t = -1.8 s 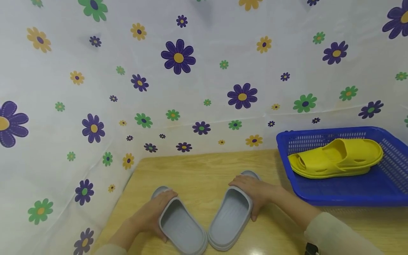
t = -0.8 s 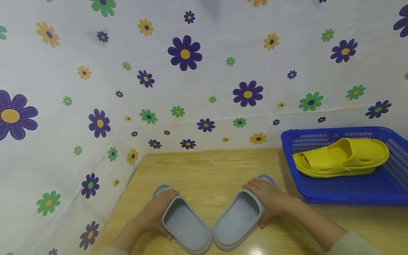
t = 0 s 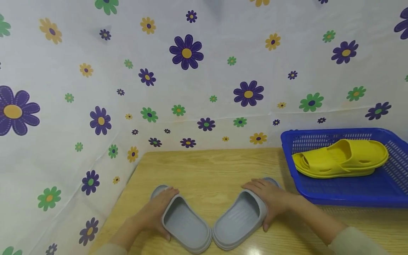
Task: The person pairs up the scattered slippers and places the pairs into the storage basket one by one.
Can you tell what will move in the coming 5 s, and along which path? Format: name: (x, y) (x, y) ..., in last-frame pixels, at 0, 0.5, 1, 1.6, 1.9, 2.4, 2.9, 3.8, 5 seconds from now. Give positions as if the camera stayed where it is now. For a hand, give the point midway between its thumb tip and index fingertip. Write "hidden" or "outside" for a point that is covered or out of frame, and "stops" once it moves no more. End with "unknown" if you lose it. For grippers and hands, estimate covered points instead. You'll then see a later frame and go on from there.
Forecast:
gray slipper: (181, 220) (181, 220) (180, 221) (179, 224) (178, 225) stops
gray slipper: (246, 214) (248, 216) (251, 218) (255, 222) (257, 223) (261, 224) (264, 225) stops
left hand: (171, 209) (171, 211) (171, 213) (170, 216) (171, 216) (170, 219) stops
right hand: (242, 202) (244, 205) (246, 209) (250, 212) (252, 214) (254, 216) (256, 220) (260, 221) (260, 219)

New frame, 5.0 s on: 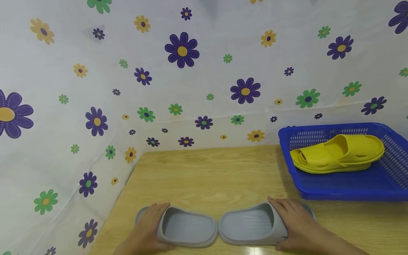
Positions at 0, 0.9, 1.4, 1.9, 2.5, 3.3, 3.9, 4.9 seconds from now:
gray slipper: (176, 226) (177, 222) (179, 222) (179, 221) (180, 220) (185, 216) (188, 205) (195, 189)
gray slipper: (265, 223) (268, 219) (272, 221) (274, 220) (284, 221) (297, 218) (304, 203) (313, 185)
left hand: (168, 219) (170, 216) (172, 216) (172, 215) (173, 214) (177, 210) (179, 201) (186, 186)
right hand: (259, 216) (263, 213) (267, 214) (268, 214) (276, 215) (287, 213) (295, 199) (304, 182)

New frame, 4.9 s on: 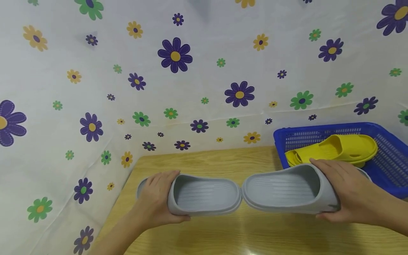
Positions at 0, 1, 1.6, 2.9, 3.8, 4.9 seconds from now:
gray slipper: (189, 194) (190, 199) (191, 199) (201, 196) (201, 196) (204, 199)
gray slipper: (306, 189) (297, 191) (292, 190) (279, 186) (261, 185) (251, 188)
left hand: (180, 191) (183, 195) (186, 195) (198, 194) (201, 190) (205, 191)
right hand: (297, 186) (289, 186) (284, 185) (270, 181) (255, 180) (246, 185)

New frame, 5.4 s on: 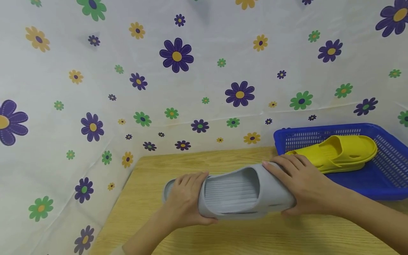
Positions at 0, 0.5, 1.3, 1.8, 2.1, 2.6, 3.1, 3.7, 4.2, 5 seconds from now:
gray slipper: (205, 199) (209, 198) (214, 195) (217, 195) (219, 196) (221, 196) (224, 198) (228, 197) (234, 197) (239, 194)
gray slipper: (251, 191) (253, 190) (253, 189) (261, 190) (265, 190) (266, 189) (265, 191) (263, 191) (264, 191) (267, 188)
left hand: (207, 193) (211, 192) (213, 190) (198, 194) (198, 196) (202, 195) (206, 197) (210, 197) (216, 196) (220, 194)
right hand: (261, 186) (259, 186) (260, 186) (268, 186) (271, 187) (271, 185) (271, 187) (266, 189) stops

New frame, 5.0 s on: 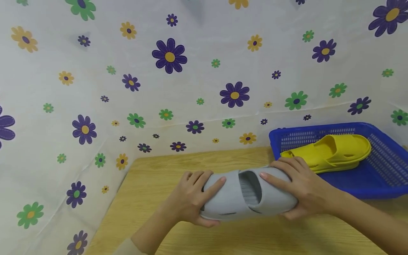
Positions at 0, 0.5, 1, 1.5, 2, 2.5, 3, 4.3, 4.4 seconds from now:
gray slipper: (234, 196) (235, 191) (238, 189) (242, 186) (253, 178) (262, 173) (274, 170) (312, 166) (316, 166)
gray slipper: (262, 190) (264, 185) (267, 184) (273, 180) (284, 174) (294, 169) (307, 165) (348, 160) (351, 161)
left hand: (215, 196) (216, 192) (219, 191) (223, 187) (232, 180) (241, 175) (249, 173) (275, 193) (277, 195)
right hand: (258, 190) (257, 186) (257, 186) (261, 184) (272, 179) (279, 174) (294, 168) (330, 166) (331, 167)

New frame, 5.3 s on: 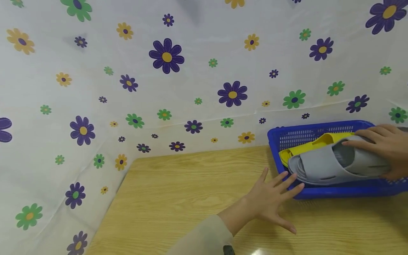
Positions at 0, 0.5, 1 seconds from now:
gray slipper: (327, 166) (324, 171) (326, 175)
gray slipper: (356, 157) (351, 163) (356, 169)
right hand: (343, 161) (336, 164) (328, 172)

